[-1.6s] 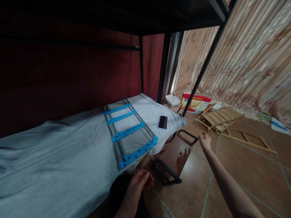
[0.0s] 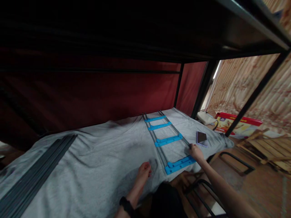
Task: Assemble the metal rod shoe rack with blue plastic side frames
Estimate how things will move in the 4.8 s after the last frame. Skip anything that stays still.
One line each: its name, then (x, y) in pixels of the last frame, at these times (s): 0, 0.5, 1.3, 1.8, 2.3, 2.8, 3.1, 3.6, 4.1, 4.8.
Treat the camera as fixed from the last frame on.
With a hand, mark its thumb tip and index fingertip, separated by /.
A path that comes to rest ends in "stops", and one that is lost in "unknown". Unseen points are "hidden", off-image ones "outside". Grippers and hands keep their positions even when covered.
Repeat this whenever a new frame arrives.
blue and gray ladder side frame: (167, 137) (165, 137) (137, 149) (140, 147) stops
gray metal rod: hidden hidden hidden hidden hidden hidden hidden (27, 196) (61, 153) (142, 127)
left hand: (151, 166)/(150, 165) (162, 164)/(159, 158) (121, 184)/(120, 176) (126, 179)/(125, 171) (128, 178)/(126, 171) (112, 174)/(112, 167) (62, 180)/(61, 179) (32, 198)/(33, 198) (60, 175)/(60, 176) (116, 159)/(115, 151)
right hand: (191, 149)/(190, 147) (188, 145)/(188, 145) (158, 158)/(160, 157) (162, 157)/(162, 154) (158, 161)/(161, 153) (153, 159)/(154, 151) (139, 158)/(138, 152) (134, 161)/(131, 157) (133, 160)/(130, 156) (139, 124)/(140, 128)

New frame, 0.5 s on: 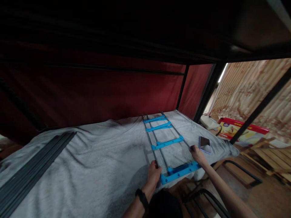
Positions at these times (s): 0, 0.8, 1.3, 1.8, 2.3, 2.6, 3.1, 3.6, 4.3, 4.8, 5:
blue and gray ladder side frame: (166, 140) (136, 151) (140, 149) (141, 150) stops
gray metal rod: hidden hidden hidden hidden hidden hidden (17, 194) (57, 150) (141, 128) (140, 103) (135, 100)
left hand: (162, 169)/(159, 163) (117, 188)/(118, 179) (123, 182)/(123, 174) (126, 182)/(123, 174) (109, 176)/(110, 169) (57, 179)/(55, 178) (24, 197)/(25, 196) (55, 174)/(55, 175) (114, 161)/(113, 152) (128, 184)/(130, 170) (129, 184)/(130, 170)
right hand: (191, 150)/(190, 150) (159, 163)/(160, 161) (162, 162)/(162, 158) (158, 166)/(162, 157) (152, 163)/(154, 154) (138, 161)/(137, 154) (133, 164)/(130, 159) (131, 162)/(129, 158) (140, 125)/(141, 129) (132, 110)/(134, 115) (128, 111)/(131, 116)

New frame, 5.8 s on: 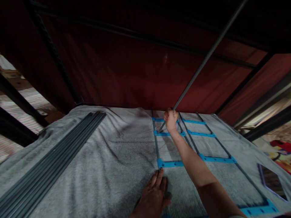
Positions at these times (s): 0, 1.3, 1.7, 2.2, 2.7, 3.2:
gray metal rod: (191, 84) (185, 83) (182, 85) (179, 87) stops
gray metal rod: hidden hidden hidden hidden (49, 180) (117, 108)
left hand: (170, 204)/(168, 181) (172, 203)/(168, 179) (171, 204)/(168, 180) (84, 162)/(88, 157) (46, 178)/(51, 175) (103, 153)/(106, 152)
right hand: (168, 108)/(170, 116) (164, 109)/(167, 115) (164, 108)/(167, 114) (172, 134)/(174, 129) (142, 151)/(140, 146) (123, 152)/(124, 142)

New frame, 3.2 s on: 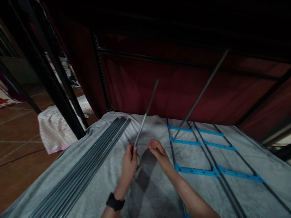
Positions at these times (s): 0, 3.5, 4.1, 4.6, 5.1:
blue and gray ladder side frame: (194, 165) hidden (194, 164) (192, 162) (192, 157)
gray metal rod: (198, 99) (198, 99) (198, 99) (195, 102) (171, 99)
gray metal rod: (146, 114) (185, 88) (183, 92) (182, 95) (166, 93)
right hand: (152, 148)/(150, 142) (173, 107)/(175, 111) unknown

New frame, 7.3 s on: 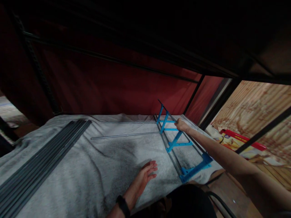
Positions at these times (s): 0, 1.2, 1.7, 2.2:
gray metal rod: (126, 135) (136, 134) (132, 134) (132, 133)
gray metal rod: (129, 123) (138, 121) (136, 122) (135, 121)
left hand: (152, 165)/(155, 163) (166, 144)/(166, 143) stops
right hand: (174, 123)/(176, 123) (174, 163)/(177, 165) unknown

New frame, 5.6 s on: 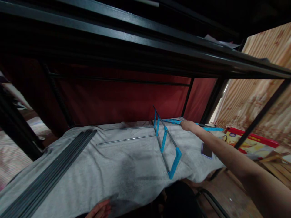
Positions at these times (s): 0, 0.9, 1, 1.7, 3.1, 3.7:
blue and gray ladder side frame: (191, 125) (209, 119) (213, 117) (116, 137) (80, 135) (80, 145)

